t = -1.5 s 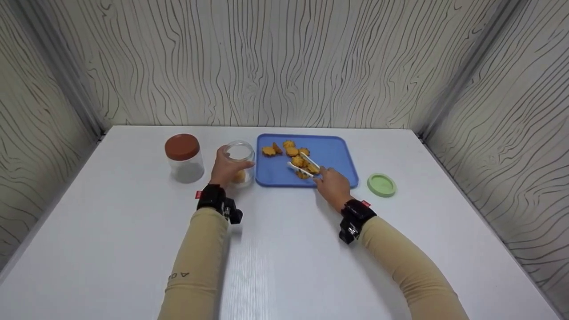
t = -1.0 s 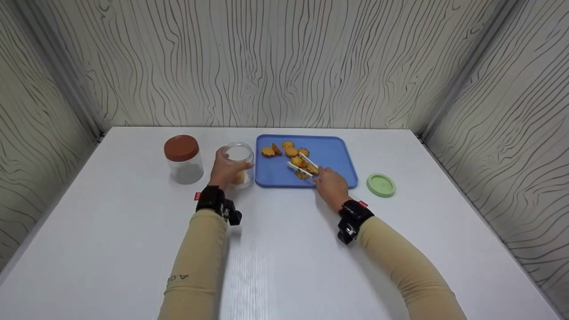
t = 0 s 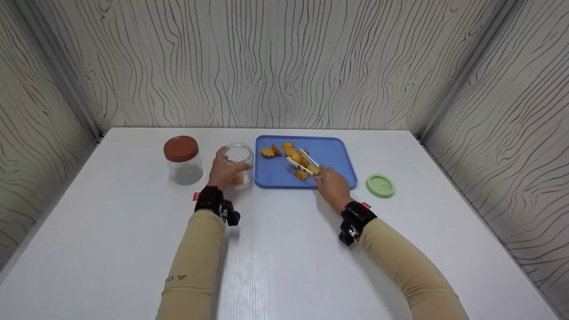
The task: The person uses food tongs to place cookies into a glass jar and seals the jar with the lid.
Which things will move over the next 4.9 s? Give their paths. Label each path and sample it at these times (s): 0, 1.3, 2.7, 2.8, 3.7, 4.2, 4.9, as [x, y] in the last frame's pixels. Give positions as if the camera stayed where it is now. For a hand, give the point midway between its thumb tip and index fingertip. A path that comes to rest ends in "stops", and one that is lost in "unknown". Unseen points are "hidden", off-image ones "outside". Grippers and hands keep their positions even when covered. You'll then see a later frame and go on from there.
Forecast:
white food tongs: [308, 166] [280, 153] [275, 155] [279, 156] [308, 167] [317, 171] [325, 175]
golden flower-shaped cookie: [295, 156] [263, 142] hidden hidden hidden hidden hidden
right hand: [323, 180] [298, 168] [291, 169] [294, 171] [323, 182] [333, 186] [341, 188]

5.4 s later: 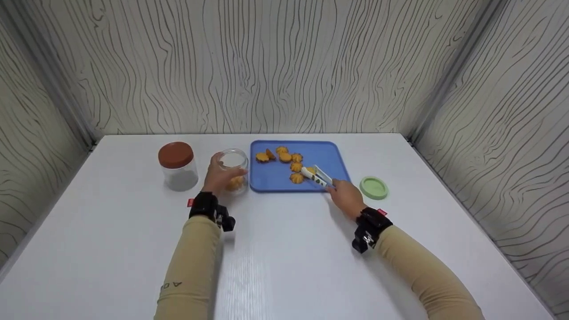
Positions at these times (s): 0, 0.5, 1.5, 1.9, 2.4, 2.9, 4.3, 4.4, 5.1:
white food tongs: [323, 179] [322, 174] [293, 161] [280, 160] [263, 161] [252, 163] [307, 169] [307, 169] [316, 177]
golden flower-shaped cookie: [310, 172] [310, 166] [278, 150] [262, 149] [244, 149] [234, 155] hidden hidden hidden
right hand: [335, 197] [335, 195] [310, 177] [295, 176] [280, 175] [271, 176] [323, 183] [324, 184] [332, 191]

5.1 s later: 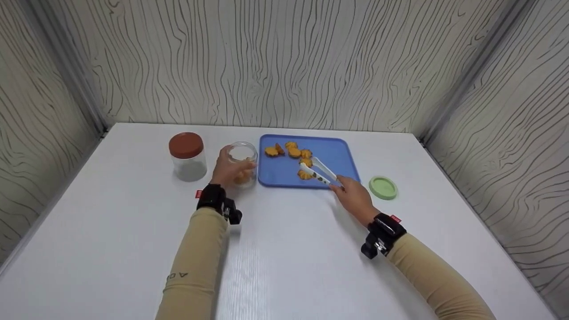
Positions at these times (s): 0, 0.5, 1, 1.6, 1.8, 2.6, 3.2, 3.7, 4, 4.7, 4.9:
white food tongs: [325, 174] [335, 177] [343, 179] [350, 180] [355, 180] [358, 176] [365, 180] stops
green jar lid: [383, 188] [383, 188] [383, 188] [383, 188] [383, 188] [383, 188] [383, 188] [384, 175] [383, 174] [326, 152] [319, 155]
right hand: [341, 189] [350, 192] [357, 192] [364, 192] [369, 193] [374, 190] [392, 182] [388, 181] [388, 181] [327, 160] [320, 163]

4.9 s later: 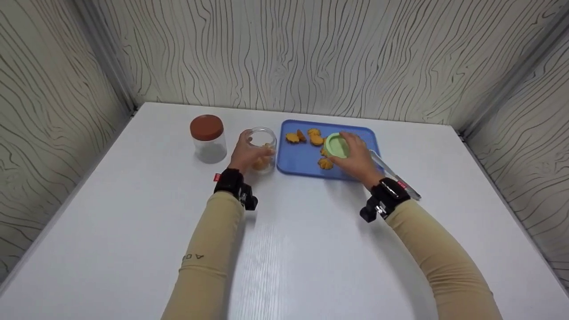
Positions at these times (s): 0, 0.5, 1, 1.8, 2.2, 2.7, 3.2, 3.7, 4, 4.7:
green jar lid: [337, 146] [311, 147] [288, 145] [270, 137] [262, 134] [257, 136] stops
right hand: [341, 153] [314, 155] [289, 155] [270, 150] [264, 146] [258, 148] [256, 146] [258, 145] stops

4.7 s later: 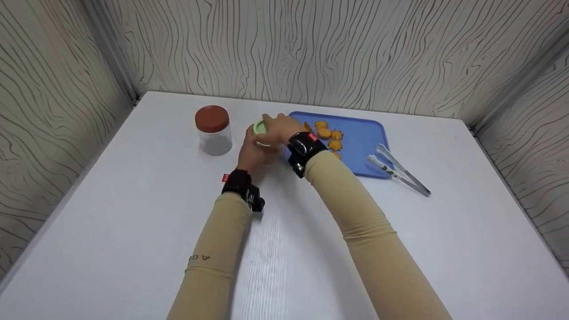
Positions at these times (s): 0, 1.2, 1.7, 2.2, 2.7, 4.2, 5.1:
green jar lid: [265, 129] [265, 128] [266, 128] [264, 128] [265, 127] [269, 117] [262, 106]
clear glass jar for the green lid: [267, 147] hidden hidden hidden hidden [268, 133] [261, 122]
left hand: [275, 143] [272, 143] [272, 142] [269, 142] [269, 142] [219, 130] [220, 131]
right hand: [265, 134] [260, 131] [262, 133] [263, 129] [258, 132] [278, 140] [294, 144]

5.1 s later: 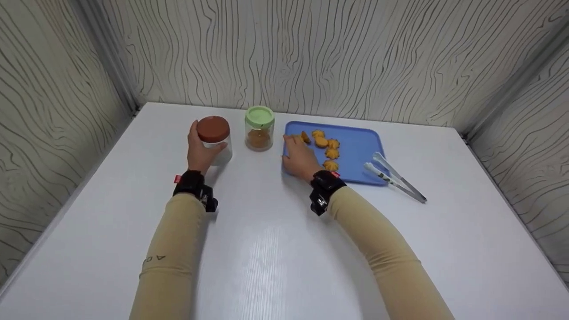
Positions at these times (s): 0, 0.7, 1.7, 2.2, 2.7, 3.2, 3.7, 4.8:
clear jar for the brown lid: [216, 148] [245, 168] [267, 165] stops
brown jar lid: [213, 129] [242, 148] [263, 147] [265, 148] [264, 146] [263, 150] [268, 144] [347, 144]
left hand: [219, 140] [248, 160] [273, 160] [277, 156] [276, 158] [276, 160] [275, 161] [277, 164]
right hand: [292, 153] [293, 151] [266, 156] [264, 160] [256, 153] [262, 165] [272, 159] [347, 153]

